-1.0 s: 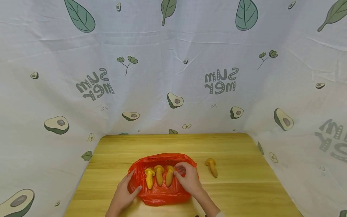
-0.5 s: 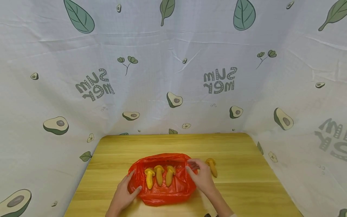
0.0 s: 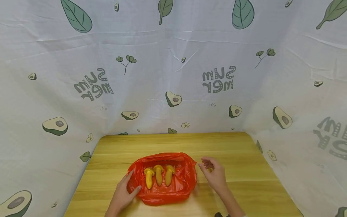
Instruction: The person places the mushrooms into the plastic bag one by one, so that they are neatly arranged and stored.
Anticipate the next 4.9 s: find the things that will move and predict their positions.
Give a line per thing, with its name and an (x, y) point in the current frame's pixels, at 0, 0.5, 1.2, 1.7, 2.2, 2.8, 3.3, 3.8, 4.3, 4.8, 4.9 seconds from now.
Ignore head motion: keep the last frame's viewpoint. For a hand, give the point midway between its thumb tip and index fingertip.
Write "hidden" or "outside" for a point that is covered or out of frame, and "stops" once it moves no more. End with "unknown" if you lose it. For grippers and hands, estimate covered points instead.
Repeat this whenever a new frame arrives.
yellow mushroom: (211, 165) (211, 165) (211, 165) (211, 166) (211, 166) (211, 166) (211, 165) (211, 162) (209, 158) (203, 156) (202, 156)
right hand: (207, 163) (218, 167) (221, 170) (219, 173) (220, 173) (220, 174) (220, 173) (220, 170) (217, 166) (211, 164) (210, 165)

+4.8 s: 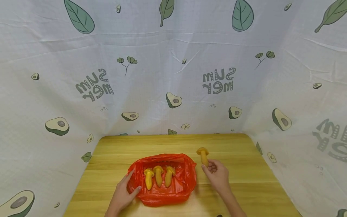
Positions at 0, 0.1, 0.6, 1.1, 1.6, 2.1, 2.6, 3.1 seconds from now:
yellow mushroom: (203, 156) (202, 156) (193, 155) (180, 162) (179, 167) (179, 171) stops
right hand: (211, 165) (210, 165) (201, 164) (188, 171) (187, 175) (186, 180) stops

